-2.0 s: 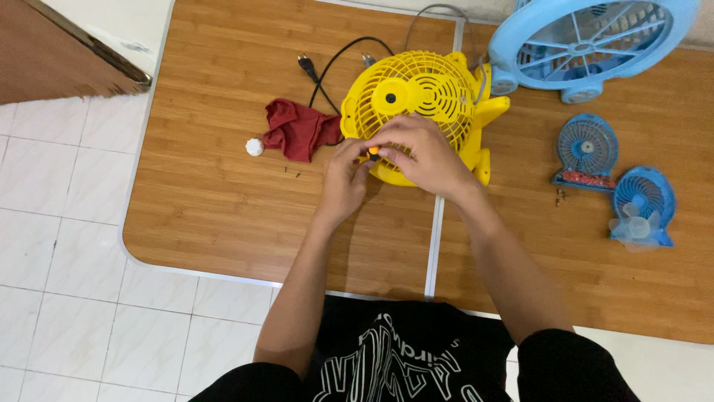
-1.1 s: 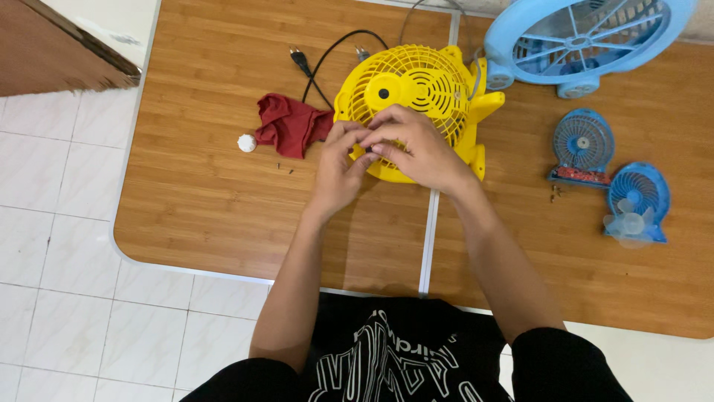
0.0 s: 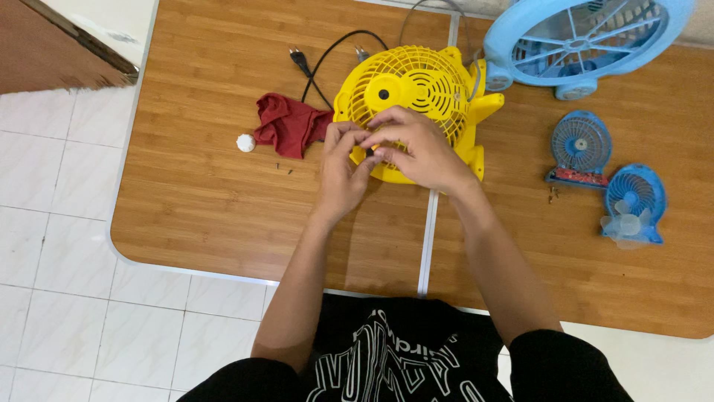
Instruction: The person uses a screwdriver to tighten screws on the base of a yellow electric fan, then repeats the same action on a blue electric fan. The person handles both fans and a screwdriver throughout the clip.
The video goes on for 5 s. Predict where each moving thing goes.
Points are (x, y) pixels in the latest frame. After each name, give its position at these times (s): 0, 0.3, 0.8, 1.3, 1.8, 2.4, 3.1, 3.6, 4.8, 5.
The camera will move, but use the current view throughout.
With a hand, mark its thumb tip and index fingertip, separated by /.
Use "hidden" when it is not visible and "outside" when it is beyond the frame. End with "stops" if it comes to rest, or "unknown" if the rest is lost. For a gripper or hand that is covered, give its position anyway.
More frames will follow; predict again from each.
right hand: (375, 155)/(365, 143) (374, 149)/(362, 140) (361, 152)/(381, 141) (374, 153)/(367, 141) (364, 154)/(383, 142) (377, 151)/(368, 141) (370, 152)/(391, 141) (379, 152)/(371, 141) (374, 153)/(383, 140) (371, 152)/(381, 141)

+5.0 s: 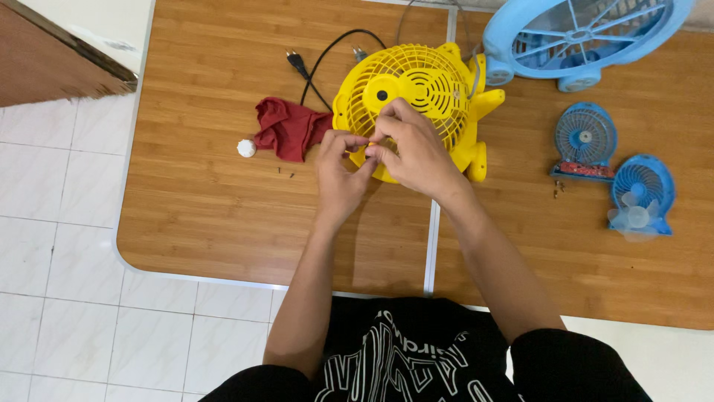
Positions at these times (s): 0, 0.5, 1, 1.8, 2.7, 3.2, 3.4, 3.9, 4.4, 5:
yellow electric fan: (408, 111) (408, 111) (408, 111) (408, 111) (408, 111) (405, 114) (407, 120) (404, 121) (396, 116) (386, 113)
black and orange screwdriver: (370, 148) (371, 153) (367, 151) (368, 153) (359, 140) (376, 152) (383, 154) (377, 158) (389, 165) (342, 164)
left hand: (378, 154)/(365, 139) (376, 163)/(363, 143) (378, 160)/(367, 141) (378, 162)/(368, 144) (367, 149)/(361, 128) (398, 160)/(380, 137) (407, 166)/(387, 140) (404, 169)/(381, 142) (409, 182)/(390, 151) (366, 168)/(341, 155)
right hand: (368, 154)/(379, 143) (377, 152)/(372, 143) (370, 155)/(379, 145) (373, 156)/(374, 146) (459, 117)/(468, 87) (475, 113)/(482, 89) (478, 112)/(484, 98) (457, 141)/(470, 132) (415, 154)/(432, 150) (461, 150)/(485, 128)

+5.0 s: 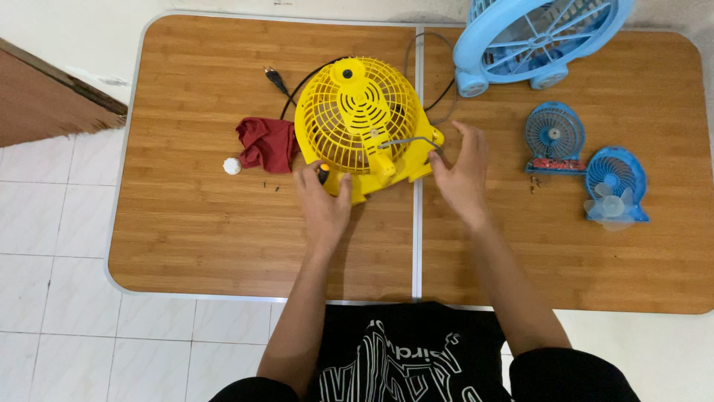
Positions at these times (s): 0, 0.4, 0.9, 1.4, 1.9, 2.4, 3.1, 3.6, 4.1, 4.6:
black and orange screwdriver: (322, 174) (312, 182) (298, 163) (293, 162) (261, 195) (256, 192) (278, 186) (373, 182) (403, 158) (408, 158)
left hand: (346, 176)/(321, 165) (335, 187)/(313, 177) (315, 170)/(296, 151) (309, 166)/(292, 149) (268, 196)/(260, 187) (259, 191)/(252, 193) (293, 179)/(289, 179) (387, 177)/(384, 171) (415, 167)/(411, 145) (418, 168)/(419, 139)
right hand: (435, 153)/(456, 130) (437, 148)/(438, 127) (444, 153)/(430, 138) (416, 151)/(405, 118) (294, 202)/(277, 190) (296, 201)/(288, 192) (294, 176)/(290, 170) (393, 168)/(391, 165) (423, 184)/(423, 178) (415, 187)/(416, 182)

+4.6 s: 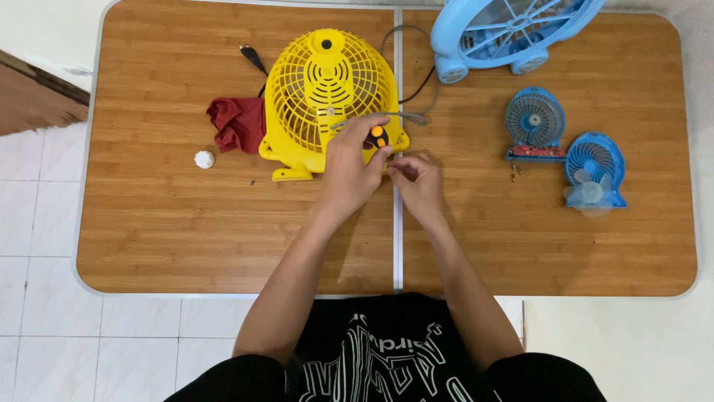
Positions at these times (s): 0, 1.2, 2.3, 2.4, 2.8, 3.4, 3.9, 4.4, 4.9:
black and orange screwdriver: (376, 138) (386, 146) (391, 153) stops
left hand: (387, 150)/(387, 118) (389, 158)/(394, 137) (393, 168)/(405, 138) (401, 164)/(397, 135) (400, 158)/(385, 146) (397, 164)/(395, 144) (396, 157)/(386, 147) (400, 163)/(393, 142) (396, 161)/(396, 148)
right hand: (391, 170)/(392, 165) (392, 174)/(391, 163) (390, 167)/(386, 154) stops

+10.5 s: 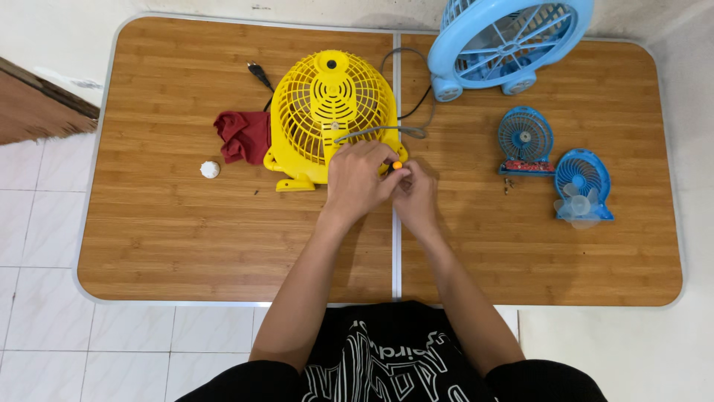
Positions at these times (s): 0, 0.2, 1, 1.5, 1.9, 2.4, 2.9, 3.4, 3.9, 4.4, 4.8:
black and orange screwdriver: (395, 166) (394, 166) (395, 166) (399, 164) (398, 164) (398, 165) (395, 167) (397, 166) (395, 167) (394, 168) (379, 150)
left hand: (406, 172)/(392, 162) (406, 172)/(391, 166) (404, 170)/(394, 161) (403, 170)/(402, 160) (404, 170)/(396, 162) (403, 171)/(396, 163) (399, 171)/(397, 163) (399, 170)/(400, 163) (395, 174)/(401, 163) (395, 176)/(402, 163) (390, 159)/(382, 145)
right hand: (388, 178)/(391, 172) (392, 179)/(387, 168) (392, 178)/(393, 167) (397, 174)/(395, 167) (392, 178)/(392, 169) (399, 177)/(397, 172) (393, 180)/(391, 169) (398, 178)/(395, 169) (394, 179)/(388, 164) (393, 175)/(393, 172) (393, 176)/(399, 150)

